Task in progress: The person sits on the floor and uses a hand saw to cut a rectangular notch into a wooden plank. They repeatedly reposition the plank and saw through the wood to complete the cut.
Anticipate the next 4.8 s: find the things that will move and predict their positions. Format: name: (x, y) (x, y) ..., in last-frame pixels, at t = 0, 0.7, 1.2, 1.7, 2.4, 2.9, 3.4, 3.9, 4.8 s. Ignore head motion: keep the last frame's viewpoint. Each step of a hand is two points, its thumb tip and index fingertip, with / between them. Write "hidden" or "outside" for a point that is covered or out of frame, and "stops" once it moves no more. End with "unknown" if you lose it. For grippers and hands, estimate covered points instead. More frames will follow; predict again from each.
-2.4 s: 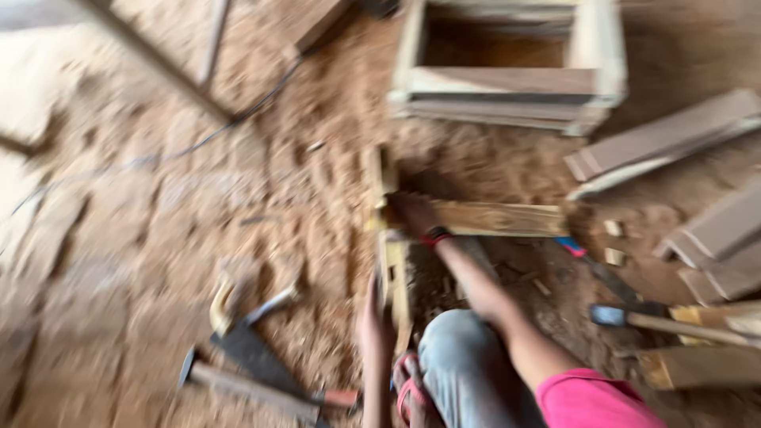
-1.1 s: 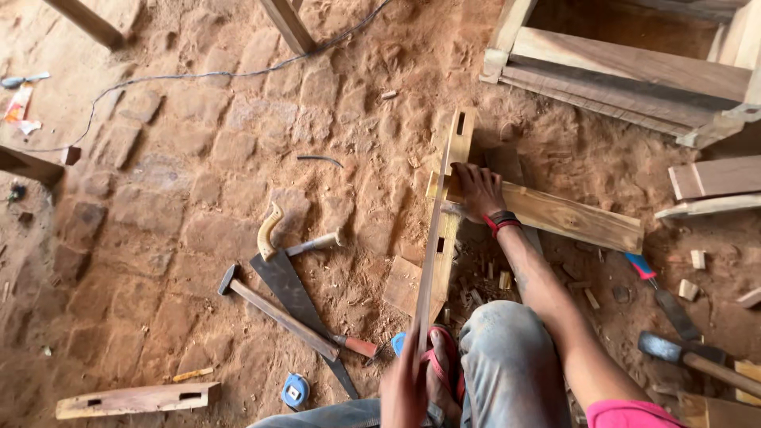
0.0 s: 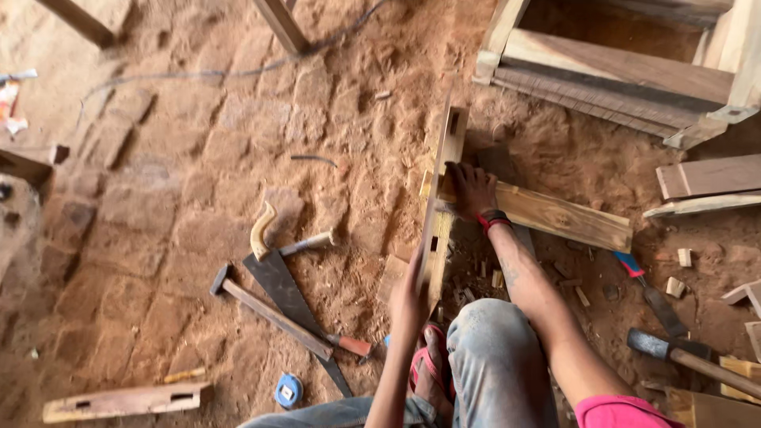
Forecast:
hand saw with white handle: (433, 196) (433, 187) (439, 157) (423, 240) (432, 219) (430, 231) (439, 169) (427, 237) (443, 157)
left hand: (427, 284)/(418, 251) (429, 266)/(421, 233) (433, 233)/(426, 203) (410, 358)/(398, 330) (431, 322)/(419, 292) (430, 337)/(415, 301) (437, 243)/(428, 213) (420, 344)/(411, 310) (438, 241)/(429, 210)
right hand: (442, 204)/(445, 156) (437, 207)/(444, 155) (437, 203)/(445, 153) (438, 203)/(445, 150) (455, 181)/(451, 146) (463, 193)/(455, 154) (455, 192)/(451, 155) (460, 197)/(452, 154) (459, 186)/(451, 153)

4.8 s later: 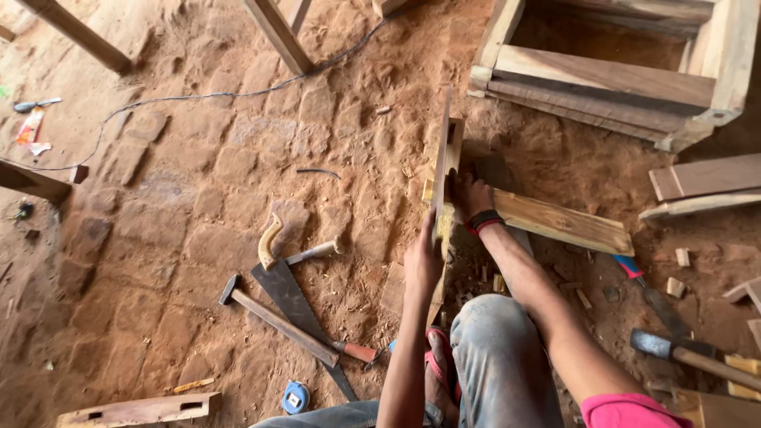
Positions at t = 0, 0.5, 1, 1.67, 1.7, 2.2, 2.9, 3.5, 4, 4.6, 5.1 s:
hand saw with white handle: (441, 166) (428, 262) (430, 258) (433, 257) (432, 275) (443, 164) (442, 173) (436, 258) (442, 263) (437, 256) (437, 258)
left hand: (439, 248)/(430, 217) (423, 362)/(414, 327) (423, 386)/(415, 356) (435, 370)/(420, 335) (432, 389)/(418, 357) (442, 254)/(432, 218) (447, 263)/(433, 226) (431, 388)/(419, 357) (440, 399)/(426, 355) (430, 389)/(417, 352) (432, 381)/(419, 345)
right hand: (459, 195)/(450, 163) (455, 210)/(450, 161) (461, 202)/(449, 163) (455, 201)/(448, 163) (453, 198)/(448, 161) (453, 203)/(447, 165) (457, 207)/(452, 170) (461, 197)/(452, 166) (453, 195)/(451, 169) (456, 191)/(453, 165) (455, 184)/(453, 172)

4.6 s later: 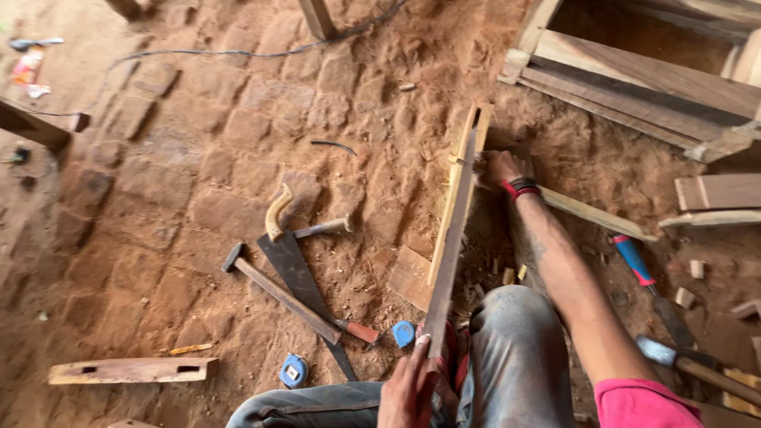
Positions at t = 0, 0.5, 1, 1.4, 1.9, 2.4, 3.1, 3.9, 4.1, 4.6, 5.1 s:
hand saw with white handle: (452, 244) (450, 245) (465, 192) (464, 173) (452, 247) (456, 227) (452, 224) (445, 258) (461, 178) (450, 268) (459, 207)
left hand: (433, 375)/(423, 338) (435, 367)/(425, 331) (460, 288)/(448, 244) (454, 265)/(448, 227) (448, 341)/(430, 315) (454, 310)/(441, 273) (444, 323)/(442, 291) (431, 335)/(434, 310) (451, 268)/(444, 235) (444, 356)/(431, 327) (455, 294)/(445, 261)
right hand: (473, 178)/(473, 151) (473, 171)/(473, 159) (468, 165)/(475, 158) (464, 171)/(469, 161) (466, 170)/(469, 163) (464, 169)/(469, 165) (465, 169)/(469, 169) (464, 174)/(468, 164) (467, 174)/(468, 165) (478, 162)/(475, 161) (465, 170)/(472, 165)

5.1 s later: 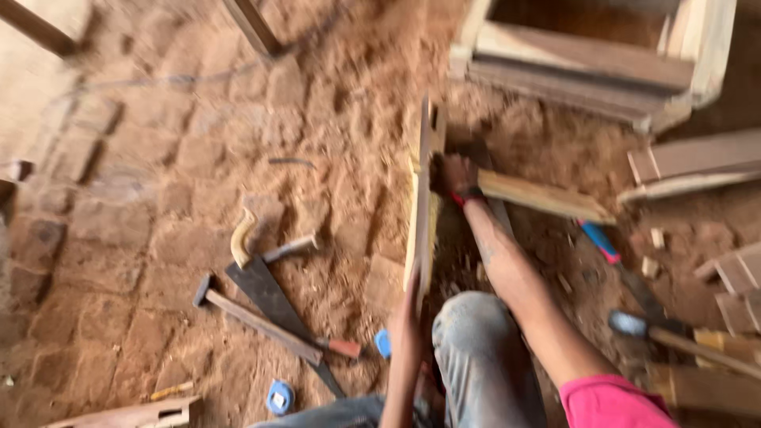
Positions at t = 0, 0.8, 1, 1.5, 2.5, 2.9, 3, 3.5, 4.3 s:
hand saw with white handle: (422, 208) (418, 272) (423, 190) (426, 258) (428, 120) (437, 240) (440, 211) (411, 262) (347, 214)
left hand: (430, 295)/(415, 264) (424, 354)/(408, 320) (429, 279)/(413, 243) (438, 357)/(414, 333) (434, 209)/(422, 175) (440, 348)/(427, 316) (432, 294)/(431, 285) (422, 365)/(401, 337) (334, 279)/(340, 278)
right hand: (427, 169)/(432, 163) (431, 167)/(431, 159) (426, 168)/(430, 156) (434, 154)/(438, 155) (434, 156)/(438, 138) (437, 150)/(440, 142) (439, 152)/(441, 145) (435, 172)/(435, 148) (544, 200)/(542, 207)

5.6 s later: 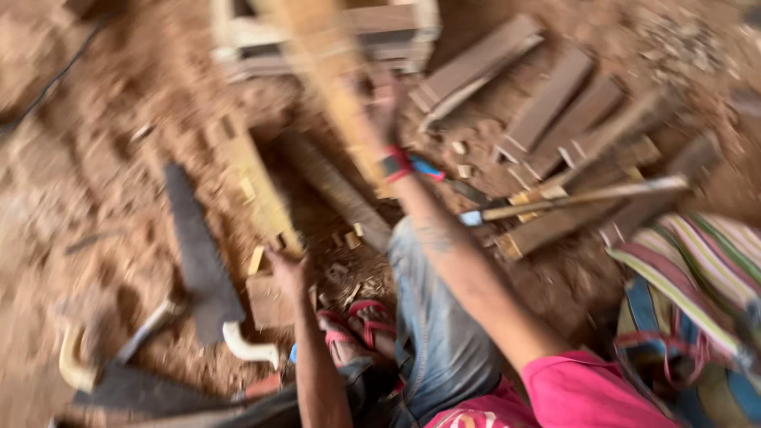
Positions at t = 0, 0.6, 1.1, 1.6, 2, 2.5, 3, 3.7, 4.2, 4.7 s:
wide wooden plank with tenons: (327, 65) (290, 120) (342, 96) (364, 101) (381, 97) (384, 107) (386, 111) (390, 116) (403, 104) (406, 112)
yellow mortised wooden rail: (258, 190) (265, 206) (262, 199) (267, 242) (304, 260) (323, 268) (320, 256) (312, 246) (317, 259) (331, 284)
pale mortised wooden rail: hidden hidden hidden hidden hidden hidden hidden (330, 262) (346, 250) (323, 260)
left hand: (308, 241)/(258, 237) (277, 219)/(259, 211) (295, 221)/(262, 209) (297, 232)/(289, 225) (327, 232)/(316, 233) (343, 237)/(351, 237) (322, 274)/(313, 244) (335, 250)/(308, 224) (333, 273)/(313, 242) (347, 278)/(329, 251)
right hand: (346, 77)/(356, 57) (295, 121)/(301, 94) (342, 88)/(349, 57) (358, 80)/(368, 46) (377, 74)/(390, 43) (381, 73)/(389, 41) (388, 69)/(405, 54) (390, 70)/(402, 59) (408, 55)/(425, 46) (412, 60)/(426, 57)

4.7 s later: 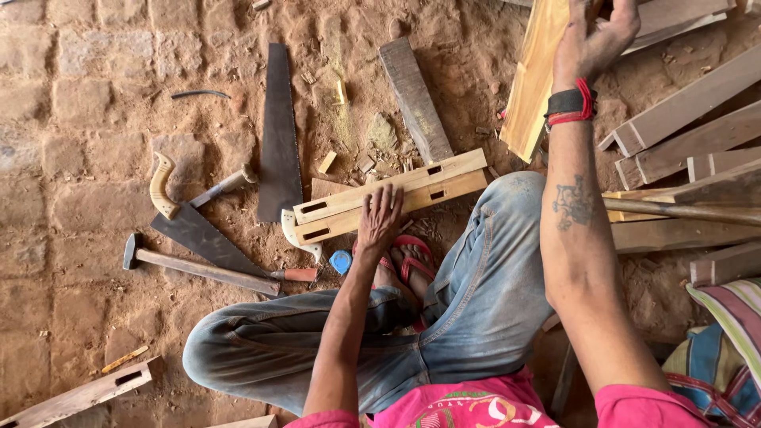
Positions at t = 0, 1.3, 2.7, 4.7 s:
wide wooden plank with tenons: (541, 53) (423, 53) (272, 108) (180, 196)
left hand: (405, 211)/(398, 178) (427, 161)/(422, 156) (304, 193)/(287, 196) (357, 222)/(363, 179)
right hand: outside (432, 25)/outside (273, 155)/(272, 114) (470, 154)/(465, 154)

